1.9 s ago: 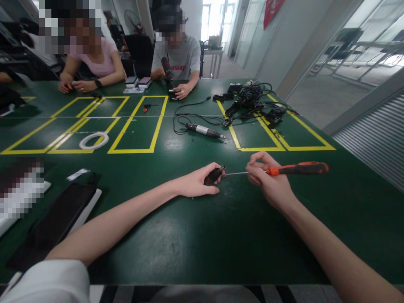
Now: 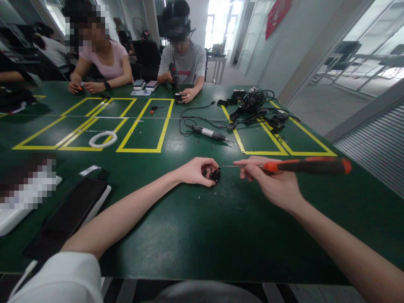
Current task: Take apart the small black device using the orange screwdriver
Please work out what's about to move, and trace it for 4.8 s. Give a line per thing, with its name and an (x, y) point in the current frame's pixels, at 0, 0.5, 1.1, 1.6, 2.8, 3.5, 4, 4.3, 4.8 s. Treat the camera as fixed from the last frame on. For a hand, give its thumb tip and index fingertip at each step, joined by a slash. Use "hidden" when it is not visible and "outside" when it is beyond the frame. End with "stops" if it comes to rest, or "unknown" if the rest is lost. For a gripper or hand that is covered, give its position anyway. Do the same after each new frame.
orange and black screwdriver: (281, 167) (234, 152) (234, 158) (230, 157) (241, 159) (238, 160) (255, 157) (257, 157) (254, 160)
left hand: (216, 186)/(218, 174) (218, 187)/(213, 176) (218, 188)/(212, 177) (218, 187)/(210, 177) (217, 189)/(210, 178) (218, 189)/(208, 178) (216, 187)/(209, 180) (218, 188)/(209, 181) (219, 190)/(212, 183)
right hand: (242, 162)/(234, 170) (215, 164)/(223, 178) (215, 171)/(225, 173) (219, 172)/(216, 176) (221, 166)/(225, 159) (240, 155)/(235, 146) (271, 138)/(261, 150) (267, 130)/(255, 152) (269, 139)/(259, 157)

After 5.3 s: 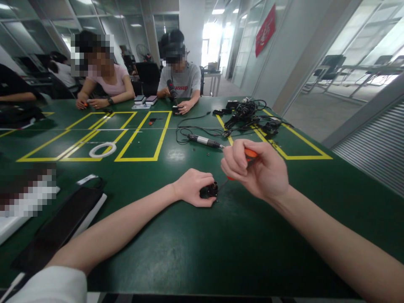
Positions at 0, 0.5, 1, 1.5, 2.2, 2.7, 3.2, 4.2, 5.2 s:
orange and black screwdriver: (239, 166) (244, 168) (240, 170) (238, 160) (238, 164) (245, 163) (247, 163) (243, 166) (242, 160)
right hand: (242, 141)/(246, 169) (248, 146)/(245, 174) (247, 153)/(243, 166) (242, 143)/(245, 171) (242, 142)/(239, 163) (241, 136)/(245, 170) (254, 135)/(251, 160) (254, 147)/(249, 164) (242, 143)/(245, 170)

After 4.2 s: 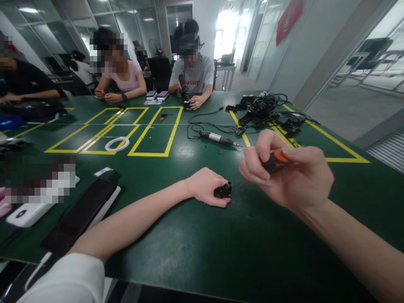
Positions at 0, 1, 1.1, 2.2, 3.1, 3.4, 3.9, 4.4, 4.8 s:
orange and black screwdriver: (268, 166) (265, 160) (268, 162) (261, 160) (266, 164) (262, 162) (263, 165) (267, 166) (264, 161)
right hand: (284, 145)/(274, 165) (265, 139)/(268, 170) (273, 142)/(268, 171) (264, 139)/(263, 160) (262, 140)/(269, 174) (270, 142)/(266, 166) (267, 139)/(271, 179) (276, 133)/(270, 167) (284, 131)/(267, 161)

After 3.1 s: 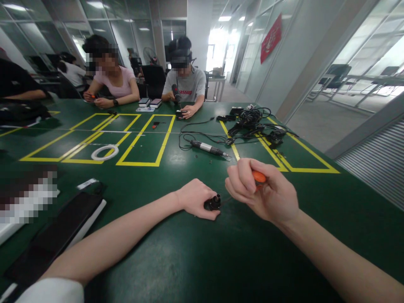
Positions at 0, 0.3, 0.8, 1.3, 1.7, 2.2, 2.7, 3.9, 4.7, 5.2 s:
orange and black screwdriver: (251, 181) (247, 180) (248, 183) (251, 183) (249, 178) (243, 184) (247, 187) (250, 182) (249, 182) (252, 187)
right hand: (246, 159)/(253, 190) (253, 162)/(250, 183) (251, 160)/(255, 196) (258, 155)/(253, 185) (265, 152)/(251, 178) (259, 163)/(247, 184) (250, 167)/(247, 199) (255, 167)/(256, 185) (259, 168)/(255, 185) (260, 170)/(258, 199)

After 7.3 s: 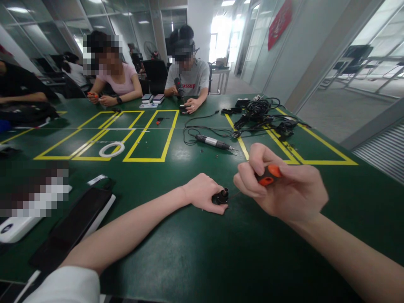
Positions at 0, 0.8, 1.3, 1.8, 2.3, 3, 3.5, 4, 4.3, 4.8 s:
orange and black screwdriver: (261, 178) (265, 176) (262, 179) (261, 172) (260, 178) (247, 182) (248, 185) (247, 182) stops
right hand: (282, 167)/(266, 177) (271, 152)/(270, 186) (275, 157)/(266, 178) (274, 154)/(263, 170) (271, 162)/(263, 183) (227, 185)/(240, 191) (236, 195)/(233, 189) (237, 192)/(235, 188) (239, 193)/(235, 188) (240, 194)/(236, 190)

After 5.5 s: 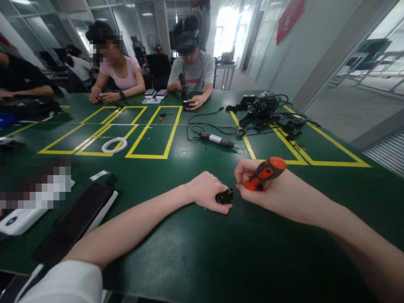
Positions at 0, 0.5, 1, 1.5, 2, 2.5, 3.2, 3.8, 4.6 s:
orange and black screwdriver: (254, 181) (252, 179) (253, 177) (250, 178) (249, 176) (253, 173) (252, 175) stops
right hand: (243, 191)/(240, 187) (245, 191)/(239, 183) (247, 192)/(239, 184) (242, 192)/(245, 192) (242, 189)/(230, 174) (240, 187)/(239, 186) (239, 187)/(241, 188) (241, 189)/(239, 184) (240, 189)/(236, 184)

